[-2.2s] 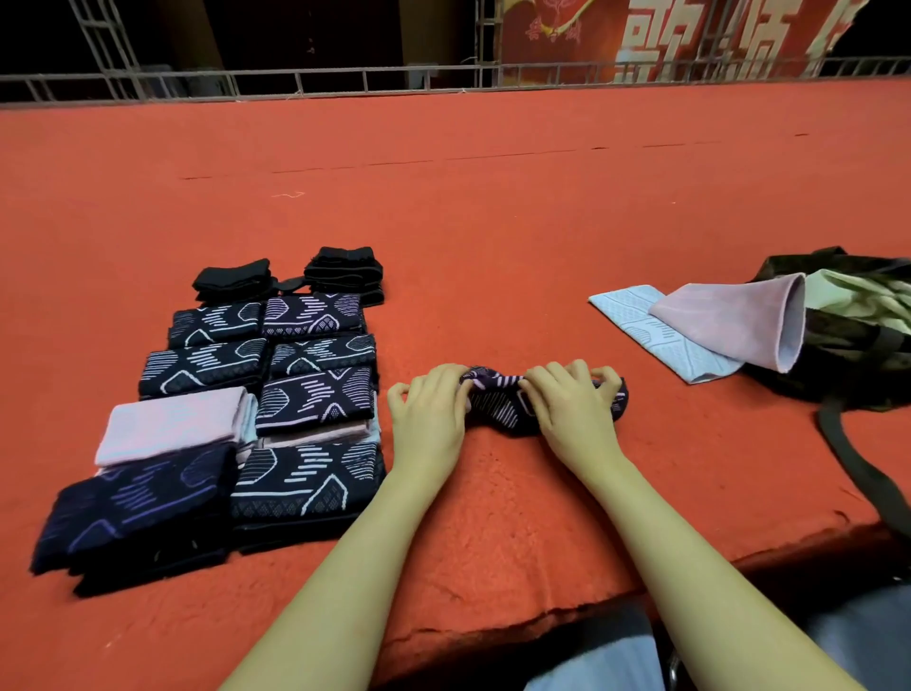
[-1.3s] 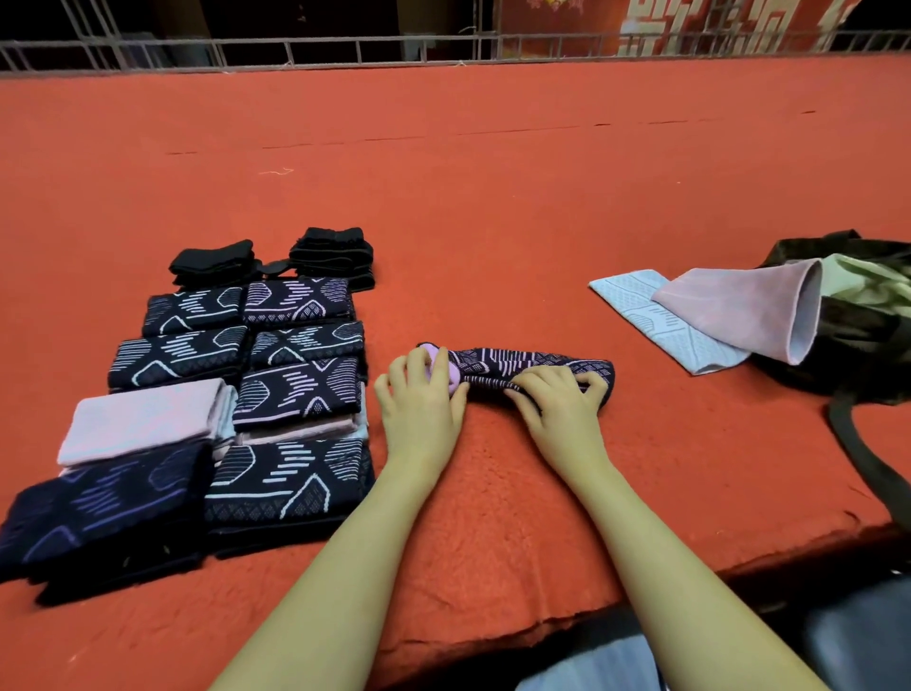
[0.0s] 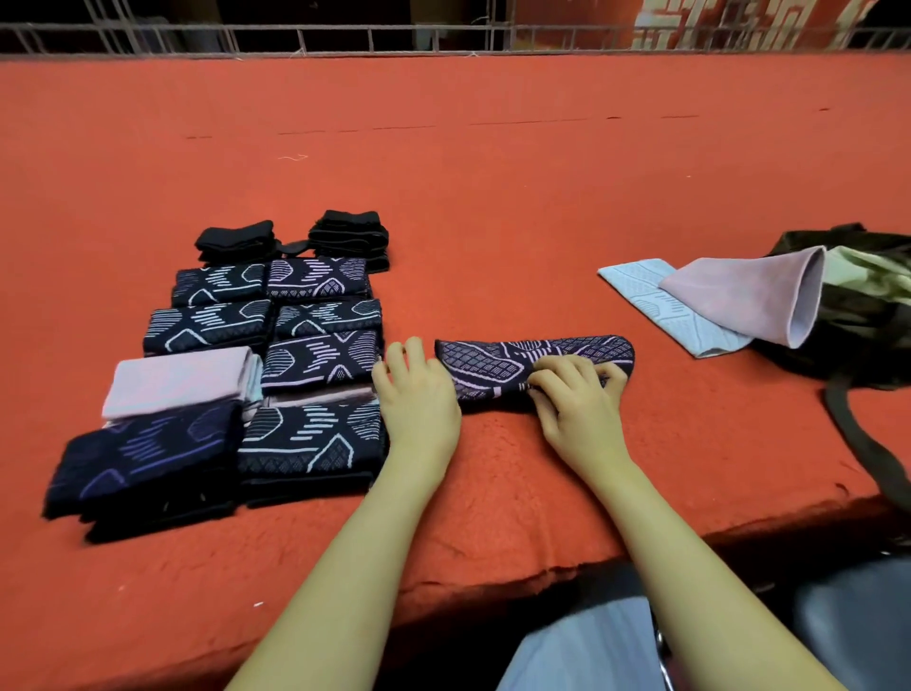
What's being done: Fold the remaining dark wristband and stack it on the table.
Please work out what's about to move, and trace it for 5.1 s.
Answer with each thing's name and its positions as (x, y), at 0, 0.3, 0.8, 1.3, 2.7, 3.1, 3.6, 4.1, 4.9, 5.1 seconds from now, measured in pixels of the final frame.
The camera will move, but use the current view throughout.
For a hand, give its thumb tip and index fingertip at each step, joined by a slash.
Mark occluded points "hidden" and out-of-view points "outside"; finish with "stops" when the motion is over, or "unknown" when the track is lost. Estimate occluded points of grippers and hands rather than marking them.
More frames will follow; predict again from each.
black and purple patterned wristband: (527, 368) (530, 375) (534, 364) (533, 377) (501, 357) (534, 351) (536, 350) (536, 362) (531, 358) (506, 356)
left hand: (428, 404)/(423, 396) (471, 389)/(458, 354) (526, 377)/(529, 352) (502, 376)/(482, 345) (478, 340)/(463, 325) (446, 384)/(438, 368) (431, 379)/(424, 370) (518, 369)/(505, 339) (527, 371)/(522, 342) (480, 351)/(465, 318)
right hand: (533, 389)/(530, 387) (556, 413)/(575, 367) (587, 374)/(586, 358) (560, 370)/(571, 396) (510, 328)/(514, 318) (476, 378)/(477, 371) (494, 364)/(498, 380) (593, 386)/(642, 387) (560, 349)/(568, 350) (513, 354)/(521, 353)

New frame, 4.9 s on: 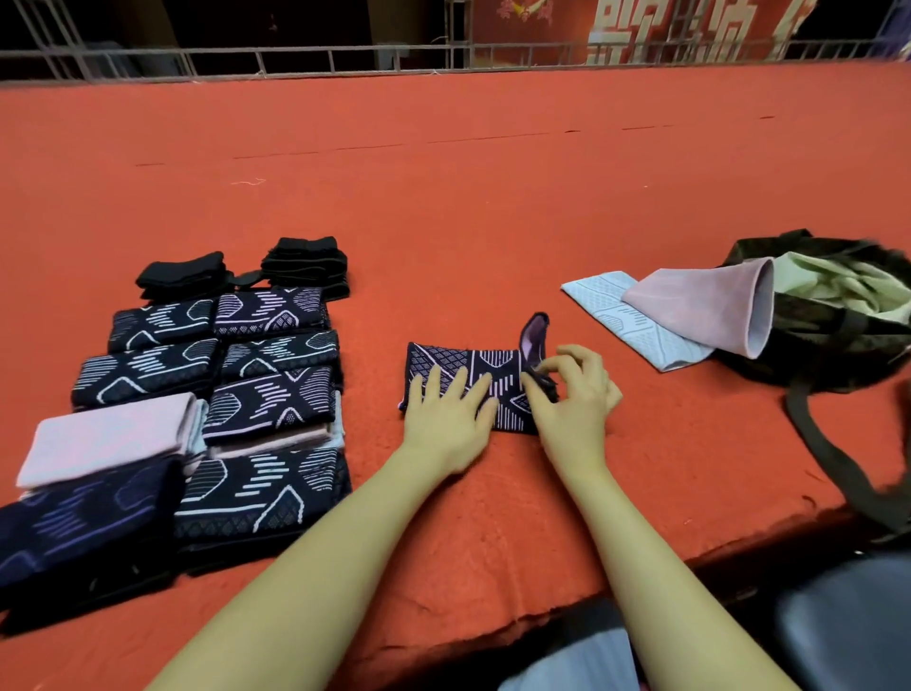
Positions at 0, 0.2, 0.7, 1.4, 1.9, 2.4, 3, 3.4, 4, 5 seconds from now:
black and purple patterned wristband: (495, 385) (471, 383) (465, 382) (513, 376) (510, 384) (513, 389) (490, 383) (442, 325) (417, 339) (414, 341)
light blue patterned wristband: (626, 322) (626, 322) (626, 322) (626, 322) (626, 322) (626, 322) (626, 322) (626, 322) (626, 322) (617, 298)
left hand: (493, 398)/(487, 367) (444, 380)/(427, 345) (430, 408)/(400, 368) (501, 391)/(502, 345) (499, 397)/(519, 365) (500, 405)/(527, 375) (476, 347)/(474, 336) (429, 315)/(429, 316) (427, 358)/(413, 325) (588, 324)/(591, 298)
right hand: (523, 375)/(532, 375) (477, 382)/(486, 379) (473, 400)/(477, 363) (539, 382)/(538, 388) (526, 397)/(539, 404) (537, 397)/(547, 389) (496, 357)/(499, 350) (451, 316)/(449, 310) (445, 364)/(432, 330) (618, 336)/(629, 332)

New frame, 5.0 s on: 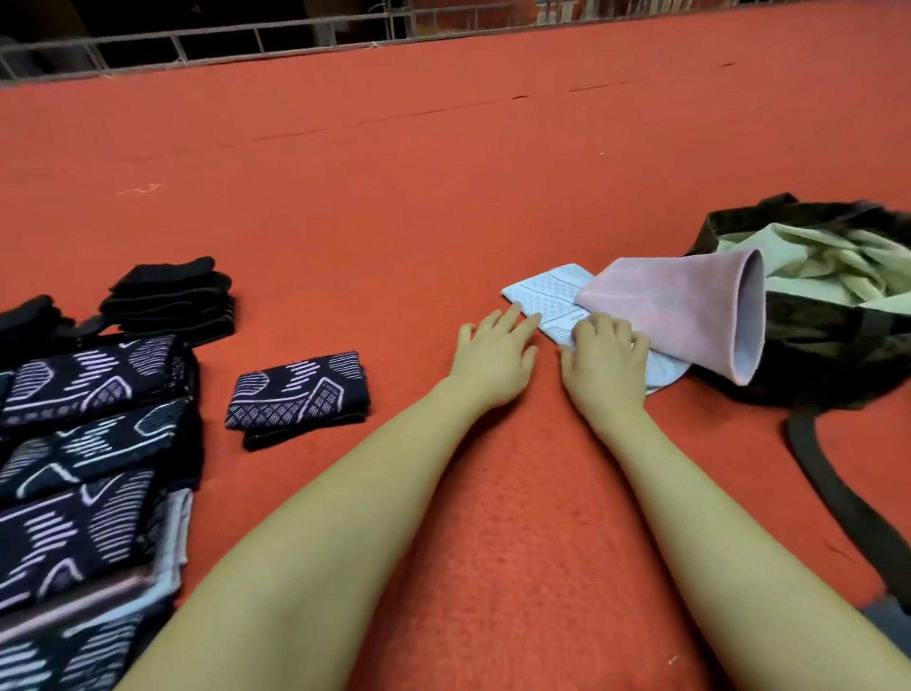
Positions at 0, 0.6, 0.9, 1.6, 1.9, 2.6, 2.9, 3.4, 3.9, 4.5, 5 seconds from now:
light blue patterned wristband: (567, 308) (515, 349) (471, 442) (454, 487) (433, 496) (417, 496) (420, 483) (378, 502) (363, 502) (354, 508) (426, 476)
left hand: (533, 344)/(536, 309) (493, 346)/(484, 349) (441, 454)/(424, 453) (379, 529)/(347, 515) (313, 514)/(327, 502) (397, 520)/(376, 457) (438, 526)/(441, 460) (338, 509)/(298, 458) (296, 550)/(284, 477) (298, 531)/(278, 465) (399, 502)/(407, 442)
right hand: (573, 354)/(586, 347) (544, 357)/(530, 356) (499, 459)/(486, 453) (511, 501)/(545, 485) (453, 499)/(470, 438) (517, 502)/(568, 491) (510, 492)/(528, 475) (406, 499)/(413, 493) (381, 547)/(386, 489) (365, 541)/(380, 470) (453, 488)/(462, 489)

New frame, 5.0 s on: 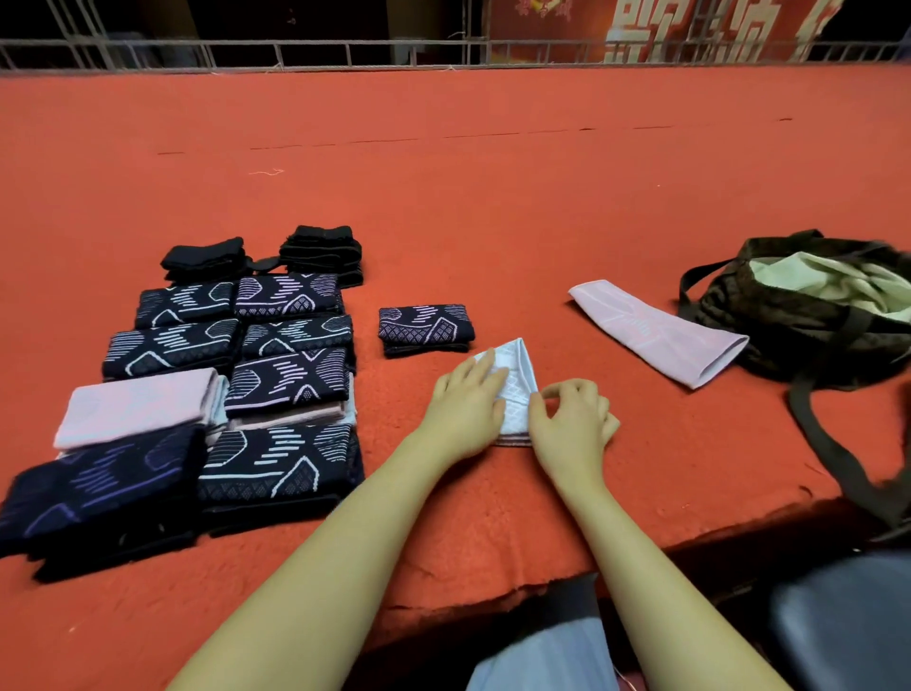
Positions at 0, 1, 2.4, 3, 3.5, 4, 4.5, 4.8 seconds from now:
light blue patterned wristband: (512, 390) (480, 356) (442, 311) (426, 315) stops
pink wristband: (659, 333) (659, 333) (659, 333) (660, 326) (631, 326) (566, 380) (500, 410) (512, 408)
left hand: (499, 396)/(505, 361) (456, 342)/(463, 313) (429, 357)/(434, 316) (567, 320)/(574, 290) (561, 335)/(565, 324) (512, 396)/(503, 402) (461, 443)/(443, 457) (513, 405)/(497, 391)
right hand: (538, 392)/(542, 396) (495, 346)/(497, 340) (483, 340)/(478, 313) (604, 333)/(616, 328) (593, 337)/(589, 339) (546, 399)/(540, 401) (511, 418)/(501, 416) (585, 411)/(621, 398)

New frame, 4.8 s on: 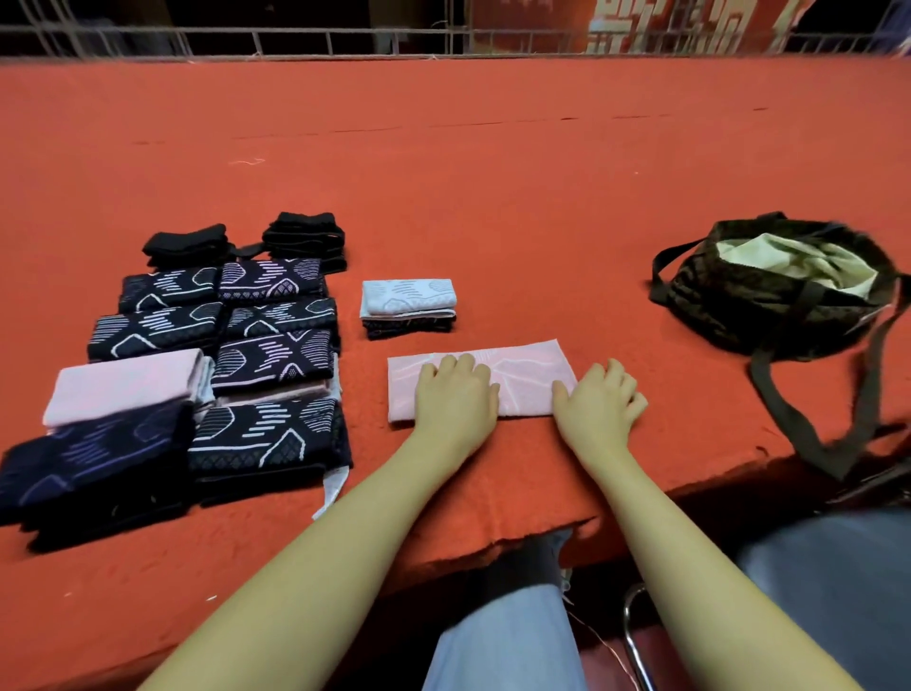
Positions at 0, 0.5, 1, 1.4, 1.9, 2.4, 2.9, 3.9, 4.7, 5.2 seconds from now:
pink wristband: (491, 380) (492, 378) (450, 378) (446, 379) (446, 378) (499, 372) (496, 377) (434, 366) (391, 247) (395, 259)
left hand: (492, 377)/(477, 366) (520, 395)/(521, 358) (431, 378)/(406, 343) (411, 396)/(401, 348) (406, 395)/(409, 349) (486, 352)/(483, 325) (488, 386)/(508, 355) (430, 348)/(425, 347) (386, 261)/(381, 265) (389, 301)/(382, 304)
right hand: (561, 383)/(595, 371) (555, 378)/(558, 375) (466, 390)/(472, 382) (469, 385)/(456, 367) (461, 396)/(457, 365) (531, 355)/(515, 359) (515, 377)/(532, 377) (457, 360)/(461, 345) (423, 245)/(423, 245) (417, 291)/(426, 292)

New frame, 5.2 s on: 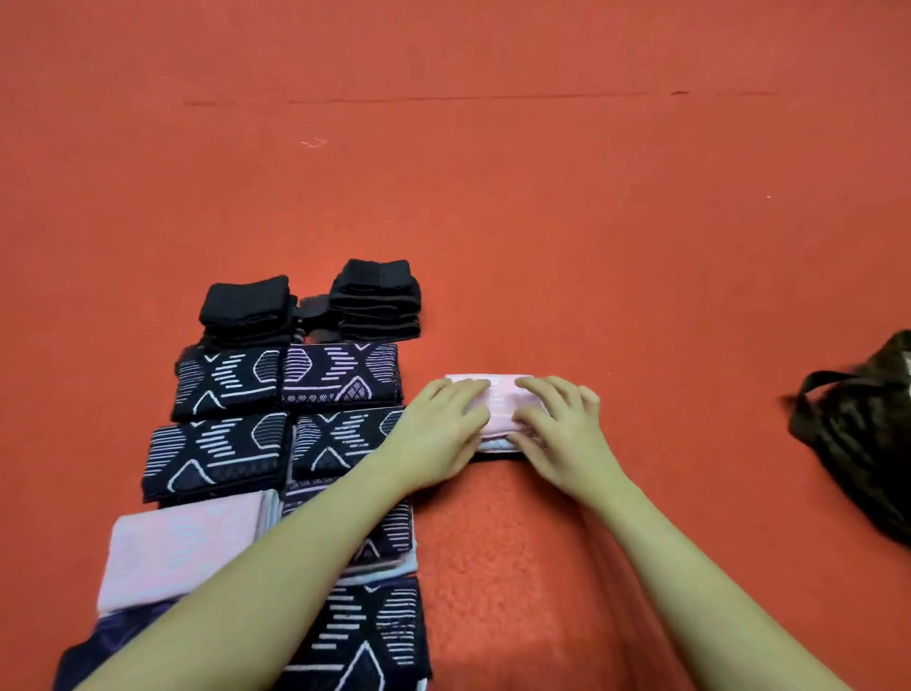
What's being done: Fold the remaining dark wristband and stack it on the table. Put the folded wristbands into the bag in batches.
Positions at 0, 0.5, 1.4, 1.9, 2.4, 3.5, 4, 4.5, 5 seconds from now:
black and purple patterned wristband: (492, 456) (492, 456) (496, 403) (530, 423) (708, 332) outside outside outside hidden
light blue patterned wristband: (494, 446) (494, 446) (498, 401) (536, 426) (752, 329) outside outside outside outside
pink wristband: (497, 405) (499, 407) (494, 446) (525, 468) (716, 385) outside outside outside outside
left hand: (478, 435)/(468, 430) (487, 398)/(480, 354) (487, 428)/(464, 402) (524, 444)/(504, 412) (704, 361)/(669, 319) outside outside (894, 463)/(861, 437) (873, 467)/(827, 423)
right hand: (513, 427)/(523, 423) (503, 385)/(509, 362) (507, 436)/(522, 416) (544, 451)/(554, 429) (749, 348)/(730, 324) outside outside outside outside

